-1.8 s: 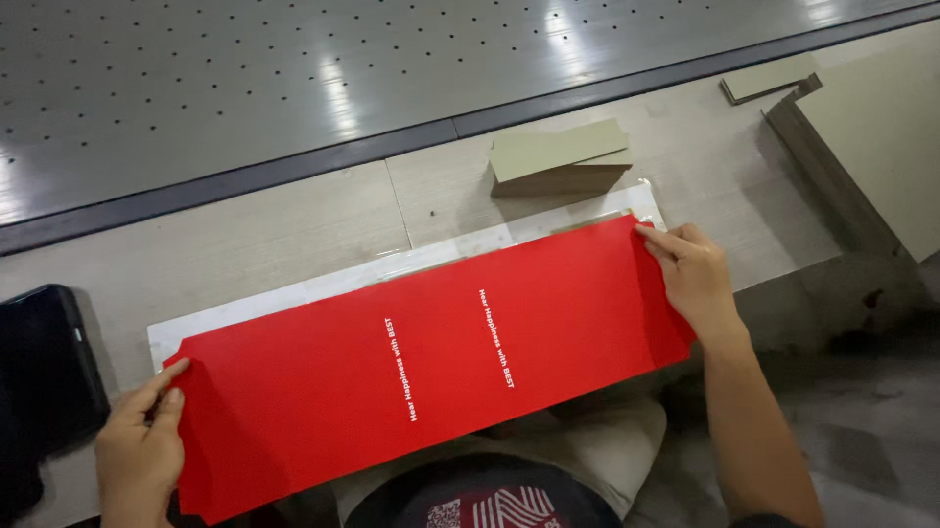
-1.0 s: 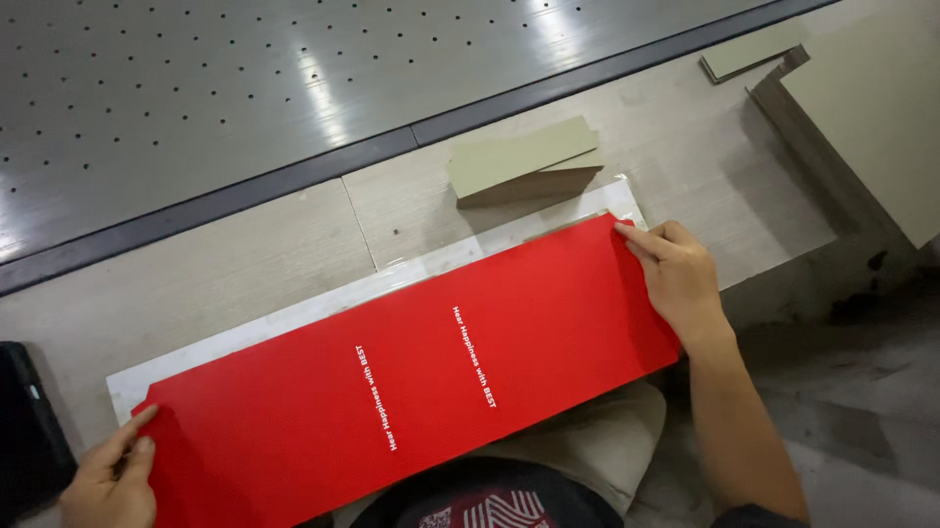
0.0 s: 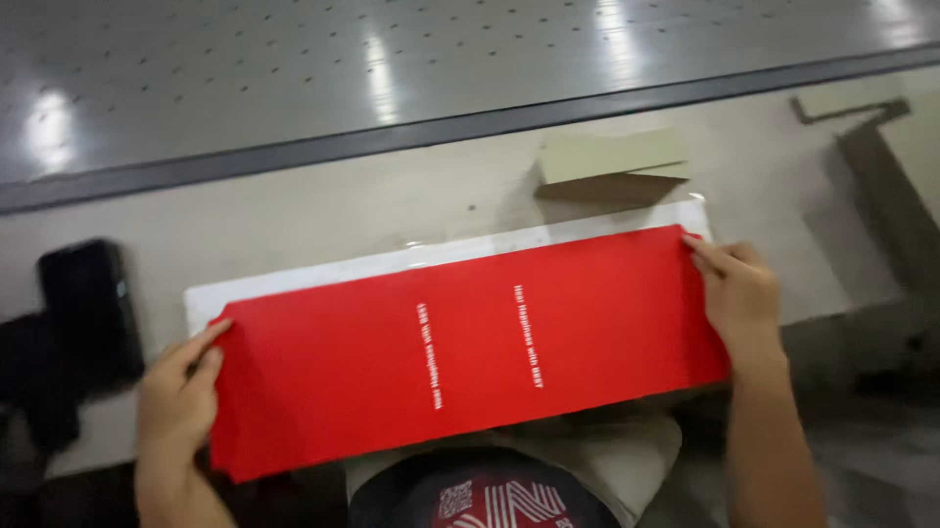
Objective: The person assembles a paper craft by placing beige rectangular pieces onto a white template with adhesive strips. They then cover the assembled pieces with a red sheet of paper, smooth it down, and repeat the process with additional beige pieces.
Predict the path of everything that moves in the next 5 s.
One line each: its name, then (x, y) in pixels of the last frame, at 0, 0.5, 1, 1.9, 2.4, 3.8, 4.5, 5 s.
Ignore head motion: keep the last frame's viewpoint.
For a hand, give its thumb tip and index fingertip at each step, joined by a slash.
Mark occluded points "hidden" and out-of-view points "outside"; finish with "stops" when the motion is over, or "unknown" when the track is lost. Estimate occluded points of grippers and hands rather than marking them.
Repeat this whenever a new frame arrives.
red printed cover sheet: (473, 349) (512, 329) (522, 330) (509, 327) (490, 323) (483, 322) (483, 315) (285, 15)
left hand: (215, 362)/(227, 331) (211, 362)/(230, 328) (207, 358)/(231, 328) (234, 357)/(232, 337) (238, 373)/(219, 340) (287, 401)/(235, 361) (218, 461)/(177, 440) outside
right hand: (706, 268)/(691, 249) (712, 256)/(703, 237) (715, 258)/(705, 237) (707, 256)/(750, 228) (718, 253)/(752, 222) (637, 312)/(673, 266) (704, 335)/(717, 313) outside

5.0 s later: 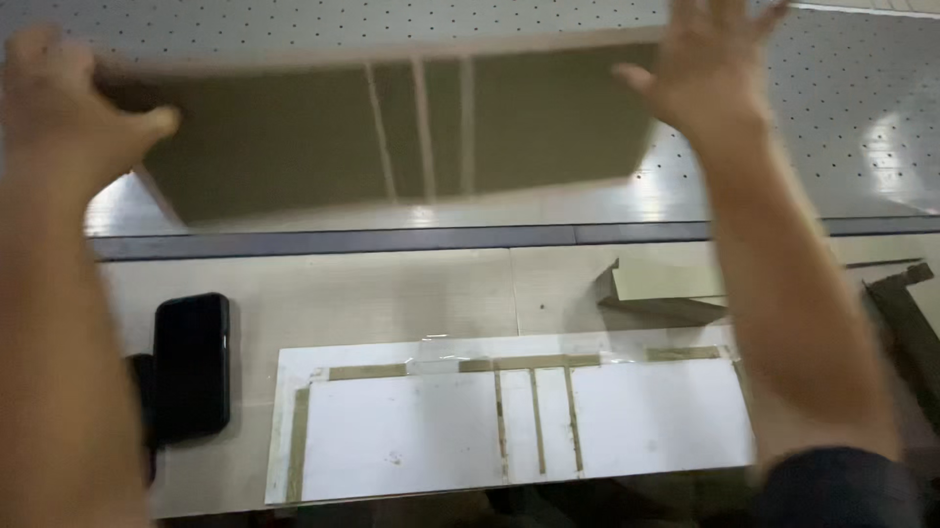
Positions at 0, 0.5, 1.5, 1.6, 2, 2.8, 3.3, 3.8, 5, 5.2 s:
red printed cover sheet: (404, 132) (372, 100) stops
bundle of beige boards: (922, 315) (922, 315) outside outside outside outside outside (906, 44) (882, 33) (910, 9)
left hand: (170, 130)/(83, 66) (327, 389)/(298, 324) (331, 439)/(306, 402) (331, 440)/(307, 403) (336, 440)/(312, 405) (335, 434)/(316, 401) (333, 435)/(304, 397) (277, 425)/(270, 401) (302, 417)/(273, 400) (336, 443)/(328, 403)
right hand: (629, 83)/(677, 13) outside outside outside outside outside outside (923, 61)/(886, 77) (871, 80)/(846, 108) (895, 141)/(882, 133)

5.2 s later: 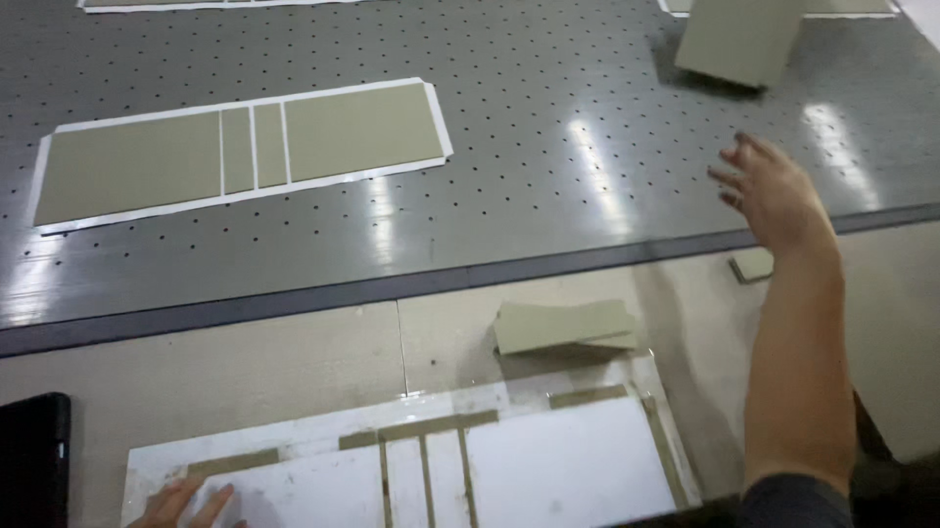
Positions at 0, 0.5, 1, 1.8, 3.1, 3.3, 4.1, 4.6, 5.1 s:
bundle of beige boards: (889, 337) (889, 337) (880, 362) (883, 369) (898, 391) (910, 384) (877, 396) (895, 393) outside
left hand: outside/(224, 486) outside/(242, 511) outside/(246, 494) outside/(274, 520) outside/(263, 517) stops
right hand: (747, 163)/(741, 153) (890, 435)/outside (871, 440)/(935, 445) (919, 447)/outside (937, 465)/(912, 467) outside/(926, 464) (885, 487)/outside (938, 477)/(918, 475) outside

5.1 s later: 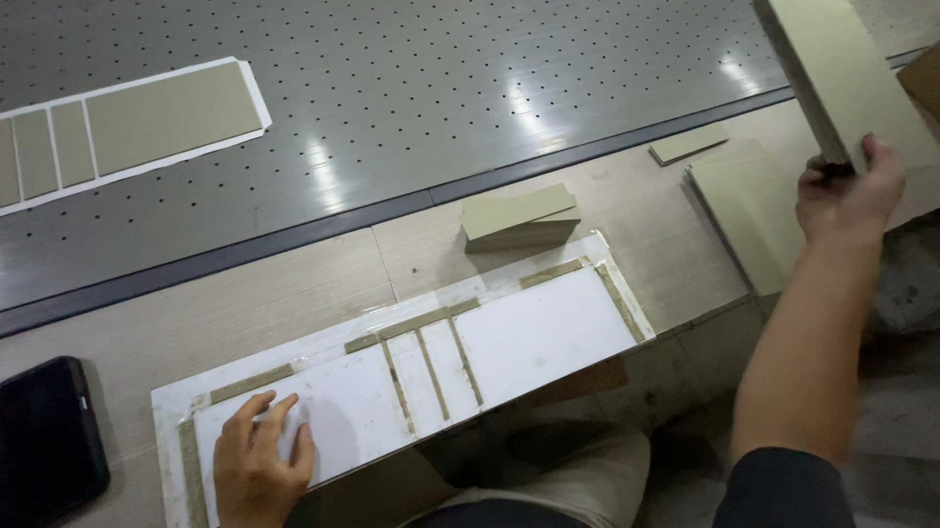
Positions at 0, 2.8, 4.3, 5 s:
large beige board: hidden (766, 56) (325, 426) (321, 420)
left hand: (298, 431)/(292, 405) (283, 418)/(264, 418) (335, 509)/(334, 481) (336, 505)/(328, 464)
right hand: (874, 151)/(851, 163) (784, 138)/(800, 120) (669, 360)/(683, 326) (467, 474)/(452, 422)

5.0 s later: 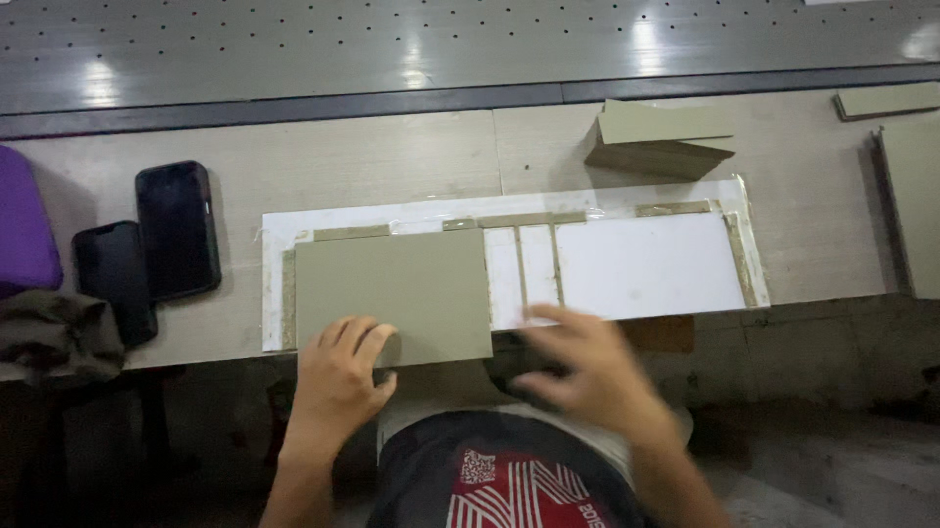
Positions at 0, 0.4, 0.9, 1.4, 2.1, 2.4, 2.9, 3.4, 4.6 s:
large beige board: (915, 208) (915, 208) (915, 208) (915, 208) outside (664, 287) (661, 277) (656, 271) (652, 276)
narrow beige strip: (667, 120) (667, 120) (667, 120) (667, 120) (667, 120) (667, 120) (667, 120) (667, 120) (681, 104)
left hand: (391, 380)/(393, 341) (389, 376)/(392, 347) (403, 383)/(401, 335) (403, 323)/(400, 308) (438, 313)/(436, 283) (570, 357)/(584, 331) (595, 336)/(598, 305) (594, 334)/(598, 305) (488, 316)/(497, 298)
right hand: (523, 391)/(523, 338) (460, 370)/(437, 334) (462, 365)/(449, 313) (761, 235)/(802, 208) outside (669, 352)/(663, 344) (672, 346)/(655, 334) (669, 337)/(653, 330) (665, 126)/(659, 126)

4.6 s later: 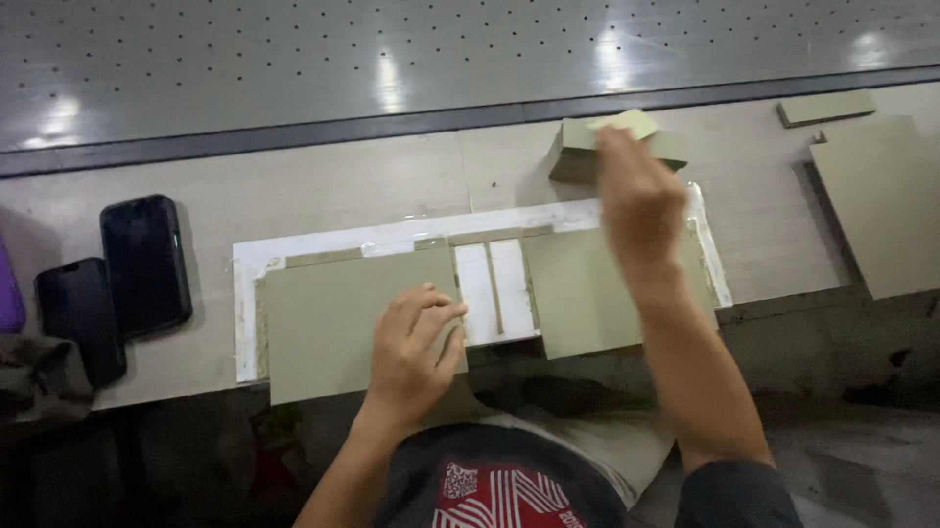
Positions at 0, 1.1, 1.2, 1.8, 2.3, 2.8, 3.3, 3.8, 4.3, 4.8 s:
narrow beige strip: (626, 126) (508, 298) stops
narrow beige strip: hidden (620, 142) (620, 142) (624, 139) (628, 137) (475, 317) (473, 306) stops
left hand: (459, 336)/(466, 319) (518, 321)/(518, 291) (516, 321)/(516, 291) (510, 315)/(503, 288) (449, 325)/(438, 299) (436, 306)/(435, 283) (488, 321)/(486, 293) (490, 321)/(484, 291) (496, 321)/(482, 282) (492, 319)/(482, 279)
right hand: (612, 148)/(606, 148) (527, 377)/(516, 369) (525, 376)/(518, 364) (550, 155)/(588, 131) (700, 148)/(704, 128) (497, 389)/(480, 379) (498, 384)/(484, 374) (500, 377)/(480, 356) (526, 349)/(504, 325) (538, 310)/(504, 288)

